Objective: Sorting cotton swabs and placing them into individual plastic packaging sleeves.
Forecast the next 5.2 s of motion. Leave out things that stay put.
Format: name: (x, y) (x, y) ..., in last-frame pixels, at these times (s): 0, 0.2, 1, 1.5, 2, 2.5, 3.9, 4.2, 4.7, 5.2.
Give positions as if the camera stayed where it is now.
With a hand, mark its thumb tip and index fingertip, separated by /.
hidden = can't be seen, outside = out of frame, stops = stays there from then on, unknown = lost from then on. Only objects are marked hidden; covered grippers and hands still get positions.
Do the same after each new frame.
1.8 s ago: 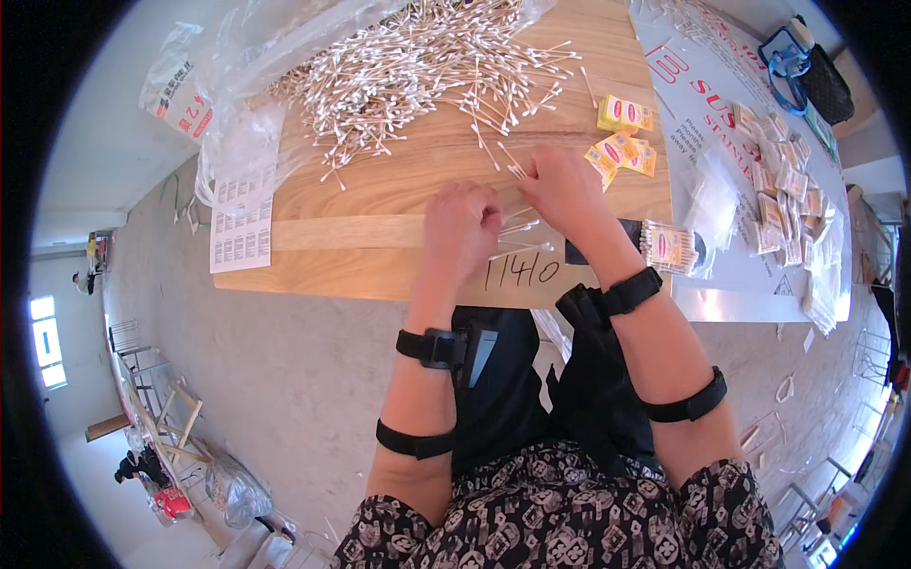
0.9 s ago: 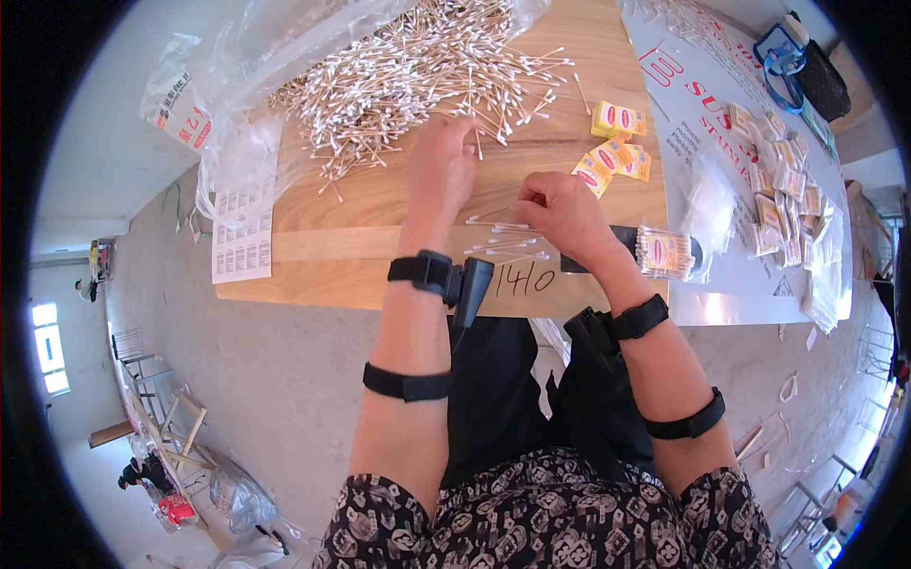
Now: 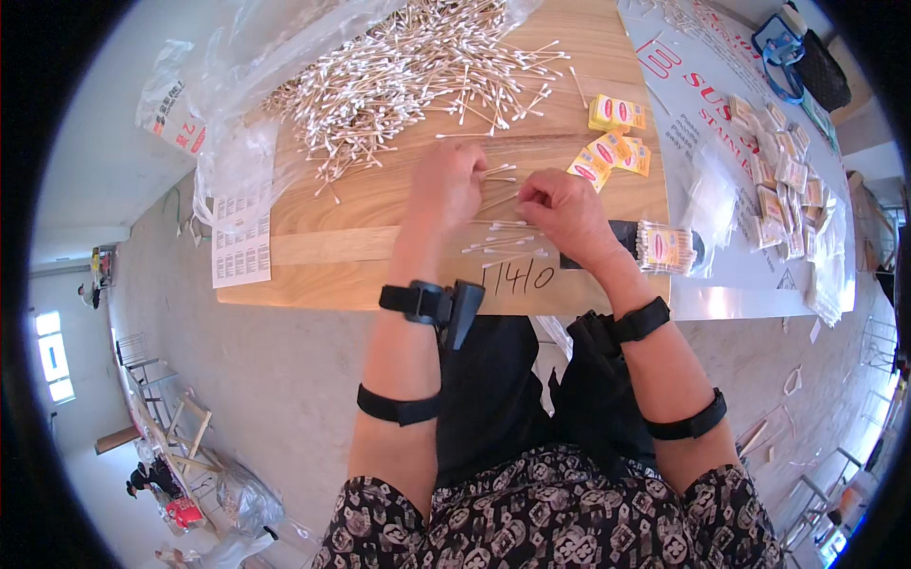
small bunch of wooden cotton swabs: (504, 238) (522, 230) (524, 241) (532, 237) (540, 239) (539, 238) (624, 243) (626, 245) hidden hidden
left hand: (481, 178)/(480, 171) (496, 214)/(498, 198) (507, 236)/(473, 192) (457, 206)/(478, 178) (547, 278)/(526, 216) (550, 278)/(524, 215) (624, 243)/(599, 192) (615, 220)/(599, 186) (614, 223)/(608, 189) (613, 234)/(611, 210)
right hand: (527, 203)/(530, 199) (547, 195)/(548, 189) (590, 213)/(577, 191) (596, 196)/(576, 172) (566, 257)/(555, 216) (537, 293)/(552, 223) (713, 238)/(713, 224) (684, 223)/(661, 216) (694, 229)/(674, 221) (685, 246)/(683, 236)

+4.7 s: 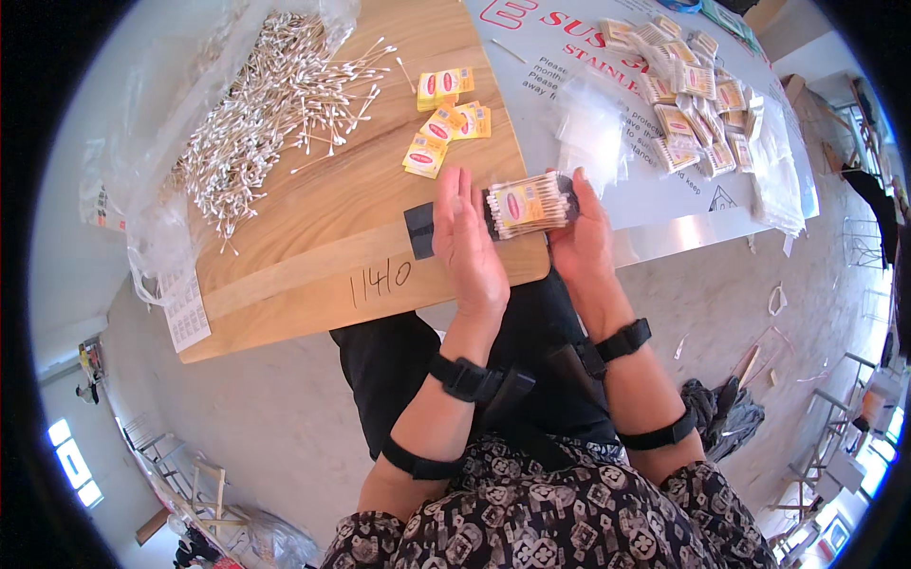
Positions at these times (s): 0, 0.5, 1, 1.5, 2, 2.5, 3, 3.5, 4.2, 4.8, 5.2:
clear packet of cotton swabs with yellow label: (528, 205) (526, 204) (528, 201) (536, 199) (549, 198) (554, 198) (556, 195) (555, 197) (571, 244) (447, 260) (428, 254)
left hand: (451, 200)/(453, 165) (448, 213)/(465, 184) (466, 215)/(472, 183) (443, 201)/(466, 186) (444, 192)/(482, 188) (456, 190)/(489, 195) (456, 193)/(488, 189) (459, 192)/(490, 186) (533, 248)/(553, 205) (437, 254)/(433, 252) (423, 247)/(418, 245)
right hand: (575, 173)/(552, 172) (566, 195)/(567, 185) (539, 189)/(547, 170) (532, 190)/(540, 170) (540, 186)/(544, 168) (537, 193)/(538, 176) (538, 186)/(539, 170) (539, 184)/(538, 168) (571, 209)/(553, 203) (460, 266)/(452, 241) (451, 247)/(451, 237)

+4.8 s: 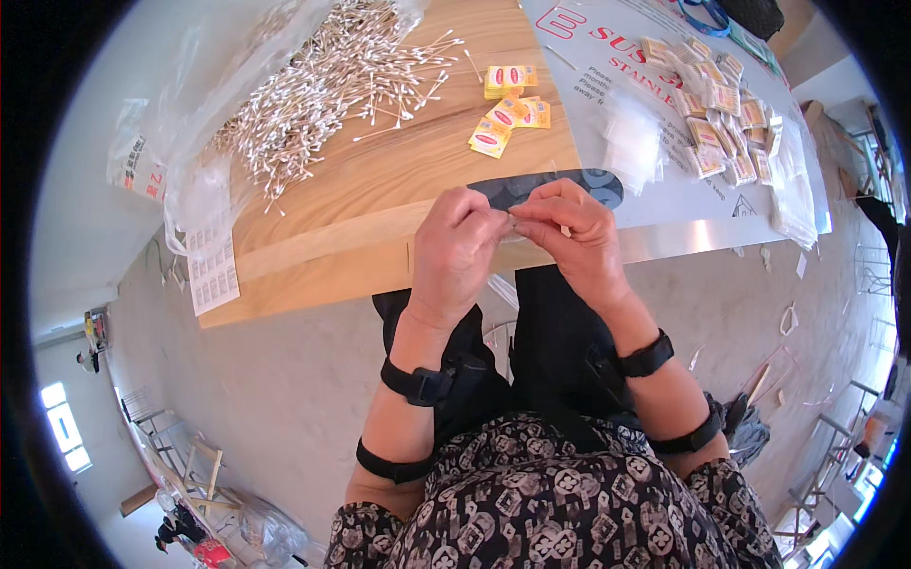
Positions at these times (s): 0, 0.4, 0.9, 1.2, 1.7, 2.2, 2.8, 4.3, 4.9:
clear packet of cotton swabs with yellow label: (515, 225) (502, 216) (502, 228) (501, 229) (491, 235) (502, 235) (512, 231) stops
left hand: (501, 224)/(500, 219) (489, 215)/(486, 211) (482, 230)/(487, 220) (475, 226)/(481, 215) (473, 232)/(478, 227) (475, 239)/(479, 232) (508, 230)/(502, 221) (488, 223)/(484, 211) (482, 223)/(473, 225)
right hand: (523, 235)/(518, 211) (518, 215)/(520, 206) (522, 222)/(525, 220) (522, 222)/(525, 220) (495, 230)/(500, 219) (528, 231)/(528, 227) (535, 227)/(545, 223) (542, 225)/(546, 219) (551, 218)/(555, 210)

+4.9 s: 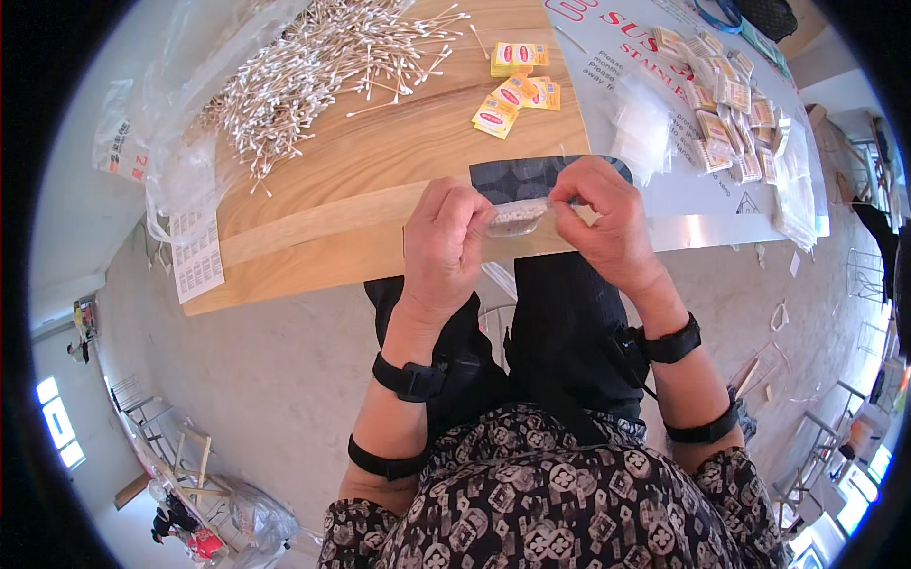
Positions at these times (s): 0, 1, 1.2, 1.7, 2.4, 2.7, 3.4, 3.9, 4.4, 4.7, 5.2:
clear packet of cotton swabs with yellow label: (517, 216) (522, 229) (522, 230) (493, 212) (493, 230) (507, 224) (540, 257) (550, 263) (521, 216) (542, 194) hidden
left hand: (486, 208)/(477, 210) (506, 218)/(507, 209) (502, 223)/(506, 212) (499, 237)/(502, 251) (507, 263)/(505, 265) (500, 274)/(491, 279) (578, 283)/(567, 238) (575, 291)/(565, 243) (550, 265)/(545, 242) (539, 244)/(540, 237) (485, 210)/(476, 218)
right hand: (560, 205)/(565, 197) (532, 221)/(531, 212) (533, 220)/(534, 214) (524, 253)/(526, 244) (518, 260)/(525, 271) (534, 259)/(538, 262) (548, 260)/(548, 260) (550, 253)/(548, 250) (549, 257)/(550, 253) (569, 239)/(570, 241) (676, 91)/(673, 97)

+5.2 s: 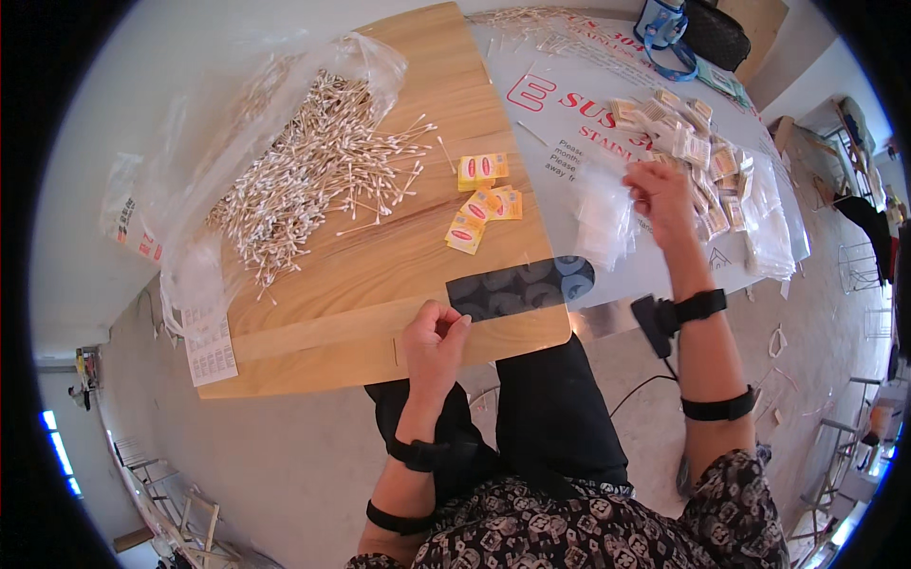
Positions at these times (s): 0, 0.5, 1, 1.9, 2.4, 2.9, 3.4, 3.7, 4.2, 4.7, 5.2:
empty clear plastic sleeve: hidden hidden (655, 162) (556, 337) (564, 342) (563, 347) (564, 336) (561, 351) (598, 297) (630, 250) (614, 256)
left hand: (462, 315)/(455, 323) (461, 317)/(452, 322) (456, 313)/(451, 318) (541, 339)/(537, 328) (545, 333)/(545, 327) (541, 331)/(543, 337) (548, 338)/(541, 348) (539, 336)/(532, 346) (558, 299)/(560, 291) (603, 238)/(600, 234) (577, 243)/(579, 238)
right hand: (629, 168)/(628, 173) (615, 184)/(621, 178) (658, 183)/(658, 180) (548, 320)/(551, 332) (554, 318)/(553, 331) (558, 318)/(555, 330) (550, 328)/(548, 340) (553, 329)/(555, 342) (587, 314)/(598, 322) (612, 260)/(606, 271) (599, 267)/(599, 276)

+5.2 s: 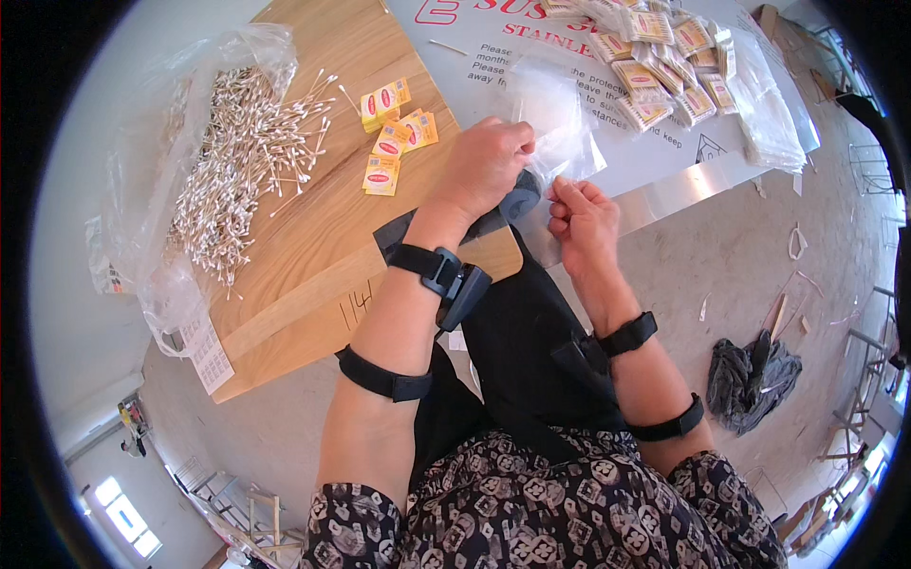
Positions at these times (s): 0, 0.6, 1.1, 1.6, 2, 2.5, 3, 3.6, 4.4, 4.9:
empty clear plastic sleeve: (561, 161) (505, 203) (500, 198) (488, 201) stops
few loose wooden cotton swabs: hidden hidden hidden (295, 164) (317, 220) (334, 220) (352, 244) (355, 260) (387, 263) (378, 267)
left hand: (523, 154)/(524, 148) (485, 171)/(480, 172) (464, 182)/(457, 173) (316, 179)/(291, 158) (348, 255)/(314, 225) (295, 284)/(286, 264) (302, 236)/(292, 230) (341, 290)/(319, 262) (407, 275)/(355, 240) (314, 210)/(305, 208)
right hand: (557, 177)/(559, 188) (500, 225)/(507, 230) (504, 229)/(521, 238) (437, 259)/(442, 252) (364, 202)/(376, 187) (352, 208)/(367, 195) (364, 235)/(366, 227) (361, 218)/(360, 208) (343, 200)/(352, 192) (373, 218)/(378, 217)

